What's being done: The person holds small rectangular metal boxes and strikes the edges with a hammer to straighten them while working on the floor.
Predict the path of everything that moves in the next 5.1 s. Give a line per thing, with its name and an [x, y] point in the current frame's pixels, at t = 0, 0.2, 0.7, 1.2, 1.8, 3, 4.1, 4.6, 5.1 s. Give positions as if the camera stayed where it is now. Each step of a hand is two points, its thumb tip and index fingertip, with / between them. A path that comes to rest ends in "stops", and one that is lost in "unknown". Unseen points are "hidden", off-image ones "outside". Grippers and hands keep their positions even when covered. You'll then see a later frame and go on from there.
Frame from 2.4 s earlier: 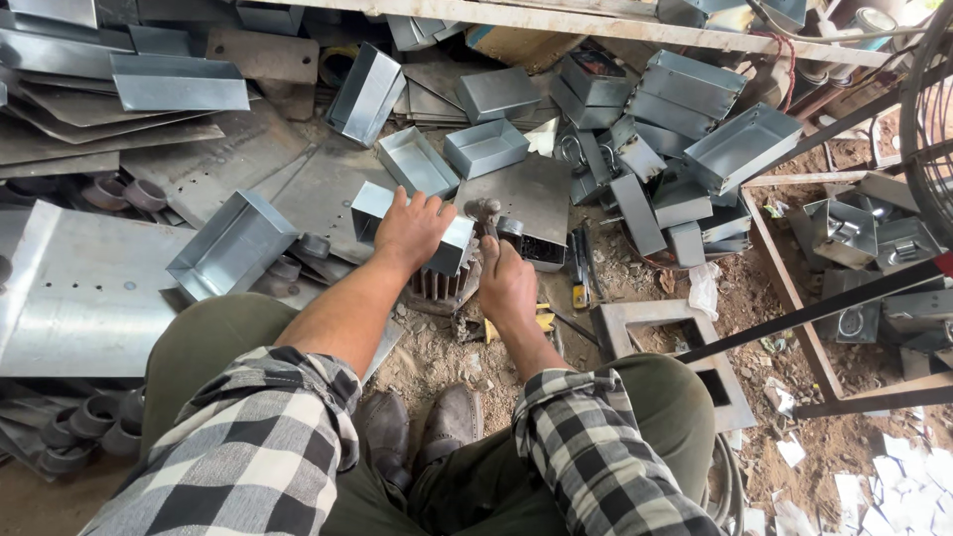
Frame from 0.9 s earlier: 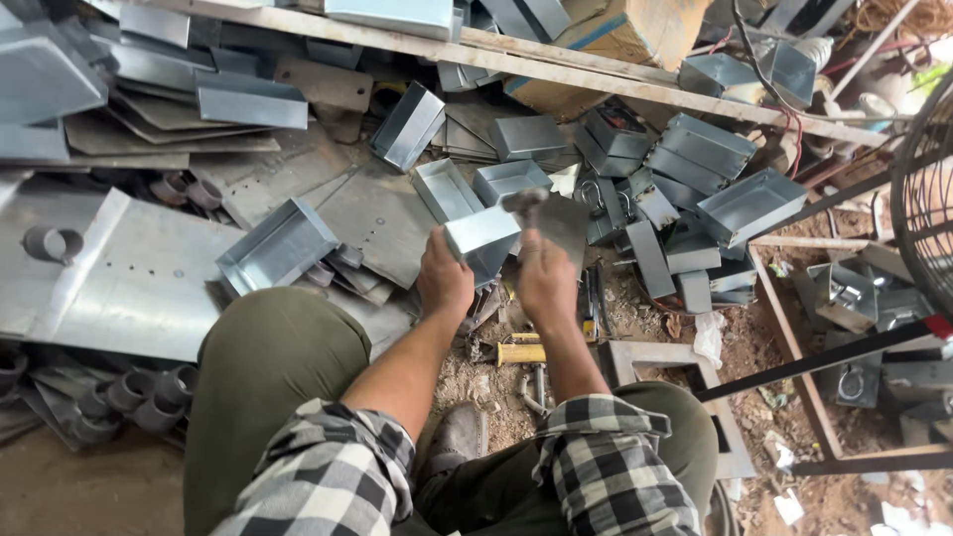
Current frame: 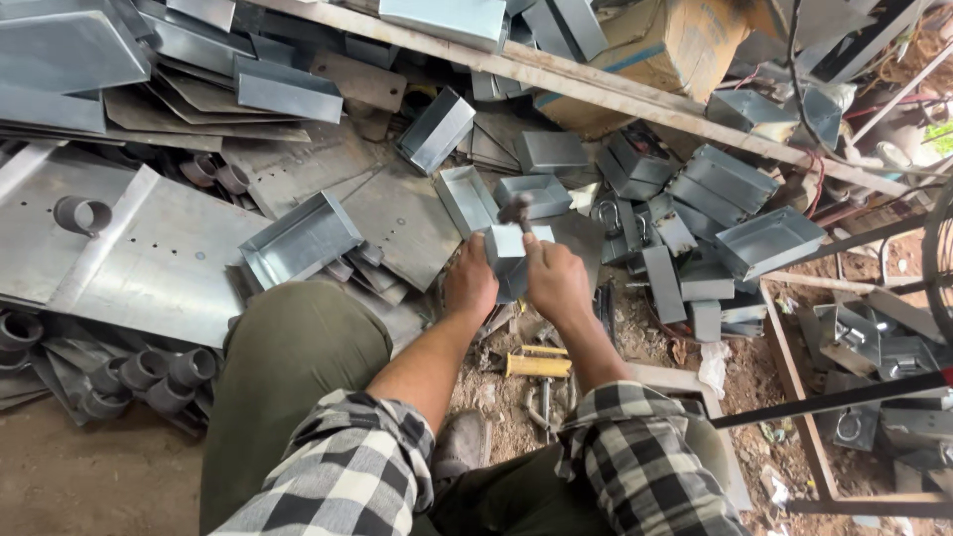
ball-peen hammer: [524, 223] [523, 249] [573, 244] [556, 249] [566, 237] [558, 240] [572, 220] [558, 236] [564, 238]
small rectangular sheet-metal box: [517, 258] [520, 253] [506, 261] [496, 258] [479, 241] [498, 238] [496, 232] [498, 237] [506, 244]
left hand: [484, 266]/[480, 238] [486, 264]/[482, 235] [478, 247]/[479, 223] [493, 257]/[490, 209] [498, 226]/[475, 198] [511, 223]/[490, 193] [511, 214]/[492, 185] [515, 219]/[489, 186] [526, 230]/[503, 194]
right hand: [528, 237]/[532, 263] [526, 259]/[532, 280] [569, 258]/[561, 285] [558, 262]/[552, 280] [570, 254]/[554, 274] [561, 252]/[548, 277] [566, 235]/[553, 259] [561, 245]/[550, 266] [562, 248]/[550, 271]

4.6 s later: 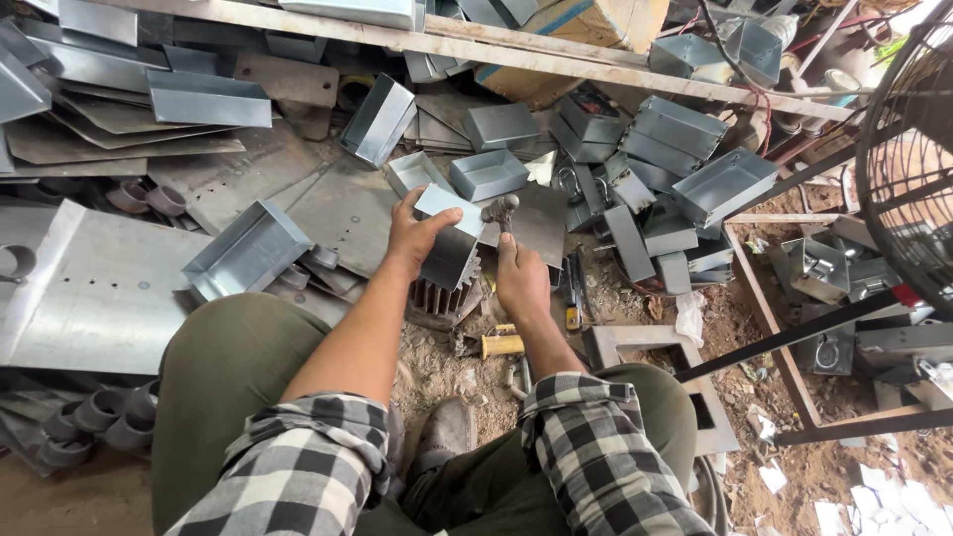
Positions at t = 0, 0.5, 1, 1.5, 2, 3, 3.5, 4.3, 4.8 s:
left hand: [460, 213]/[432, 184] [472, 222]/[444, 191] [488, 257]/[454, 201] [491, 252]/[455, 197] [484, 249]/[453, 196] stops

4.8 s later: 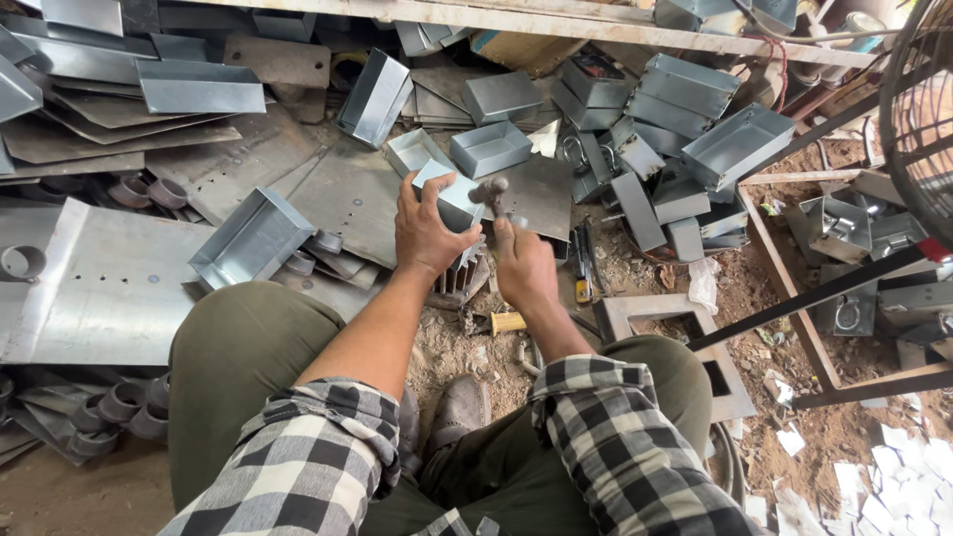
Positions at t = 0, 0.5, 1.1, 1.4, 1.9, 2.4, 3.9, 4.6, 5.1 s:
ball-peen hammer: [496, 208] [509, 197] [500, 203] [500, 204] [519, 196] [517, 195] [501, 214] [491, 232] [484, 238]
small rectangular sheet-metal box: [445, 205] [448, 206] [449, 208] [449, 207] [450, 203] [452, 205] [420, 224] stops
left hand: [478, 228]/[448, 175] [477, 228]/[448, 176] [478, 230]/[448, 177] [479, 229]/[450, 176] [478, 229]/[450, 176] [480, 234]/[454, 179] [425, 214]/[354, 226] [429, 218]/[361, 227] [442, 223]/[366, 222]
right hand: [503, 215]/[504, 244] [510, 212]/[508, 237] [504, 213]/[504, 238] [506, 214]/[505, 244] [522, 211]/[517, 233] [517, 204]/[520, 228] [505, 230]/[498, 261] [491, 242]/[495, 265] [489, 241]/[490, 263]

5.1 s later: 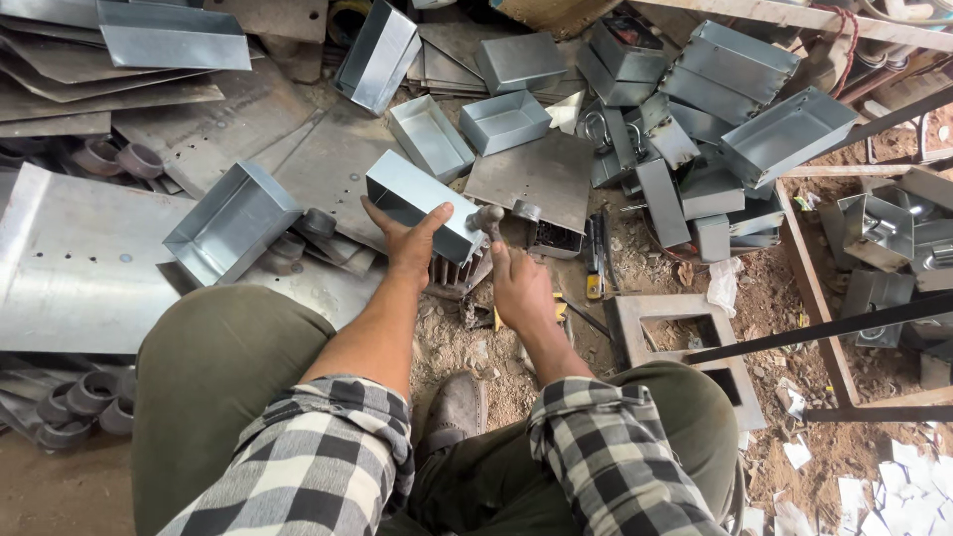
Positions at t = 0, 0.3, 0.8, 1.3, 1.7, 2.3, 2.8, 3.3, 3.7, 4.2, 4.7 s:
ball-peen hammer: [493, 234] [491, 241] [510, 221] [505, 228] [528, 214] [564, 181] [479, 144] [478, 167] [495, 203] [498, 215] [561, 213]
small rectangular sheet-metal box: [424, 207] [423, 212] [422, 216] [424, 215] [427, 205] [487, 207] [481, 206] [490, 202] stops
left hand: [447, 212]/[363, 205] [445, 211]/[361, 206] [444, 216]/[358, 212] [447, 213]/[354, 208] [439, 223]/[478, 194] [455, 209]/[444, 176] [461, 224]/[442, 191] [466, 218]/[450, 186] [466, 225]/[448, 192] stops
right hand: [499, 239]/[498, 260] [499, 244]/[496, 267] [511, 237]/[509, 268] [506, 235]/[509, 259] [526, 223]/[519, 255] [569, 192]/[545, 239] [480, 168]/[490, 199] [488, 175]/[506, 201] [501, 216]/[515, 242] [501, 232]/[508, 249] [553, 221]/[541, 232]

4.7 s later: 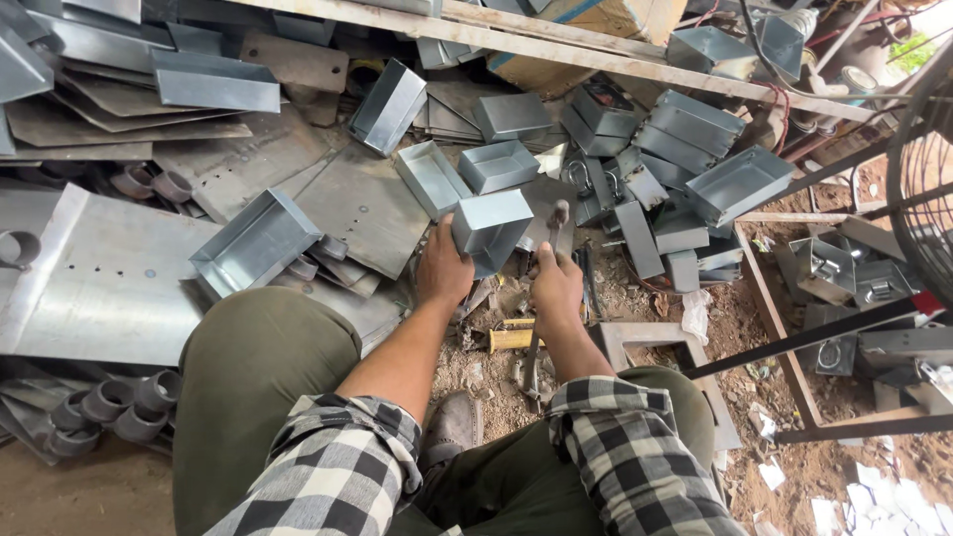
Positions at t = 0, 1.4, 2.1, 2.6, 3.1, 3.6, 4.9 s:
ball-peen hammer: [552, 238] [545, 278] [536, 277] [526, 275] [528, 275] [540, 277] [602, 211]
small rectangular sheet-metal box: [491, 229] [447, 258] [438, 256] [382, 230] [344, 190] [390, 171] [390, 171]
small rectangular sheet-metal box: [256, 244] [256, 244] [256, 244] [256, 244] [256, 244] [256, 244] [438, 219]
left hand: [465, 255]/[449, 216] [464, 235]/[474, 236] [455, 237]/[461, 223] [345, 233]/[330, 241] [354, 180]/[341, 210] [347, 202]/[351, 172] [462, 240]/[463, 240]
right hand: [546, 245]/[534, 256] [534, 269]/[534, 275] [526, 275]/[528, 274] [520, 275]/[519, 274] [521, 275]/[519, 278] [524, 277]/[522, 277] [588, 227]/[601, 220]

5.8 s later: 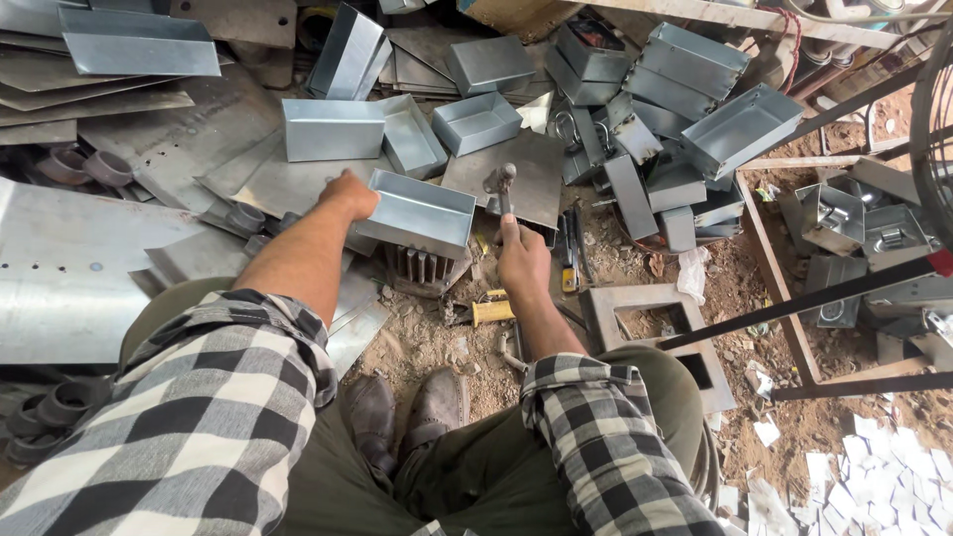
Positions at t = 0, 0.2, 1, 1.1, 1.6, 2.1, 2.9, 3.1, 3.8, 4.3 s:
ball-peen hammer: [505, 201] [498, 209] [472, 222] [465, 226] [485, 229] [501, 225] [524, 233] [539, 224] [507, 218] [472, 211]
small rectangular sheet-metal box: [415, 213] [415, 210] [413, 189] [415, 189] [413, 195] [418, 192] [457, 182] [460, 184] [413, 195] [397, 203]
left hand: [377, 196]/[348, 174] [367, 190]/[363, 171] [367, 155]/[379, 130] [368, 157]/[381, 132] [369, 159]/[389, 123] [388, 145]/[408, 126] [409, 145]/[411, 119] [417, 147]/[417, 113] [437, 194]/[449, 188] [412, 197]/[429, 193]
right hand: [508, 218]/[497, 245] [500, 225]/[496, 253] [476, 239]/[482, 266] [470, 239]/[475, 268] [489, 238]/[489, 266] [498, 231]/[496, 257] [489, 222]/[502, 236] [498, 220]/[515, 223] [479, 231]/[496, 243] [487, 214]/[481, 245]

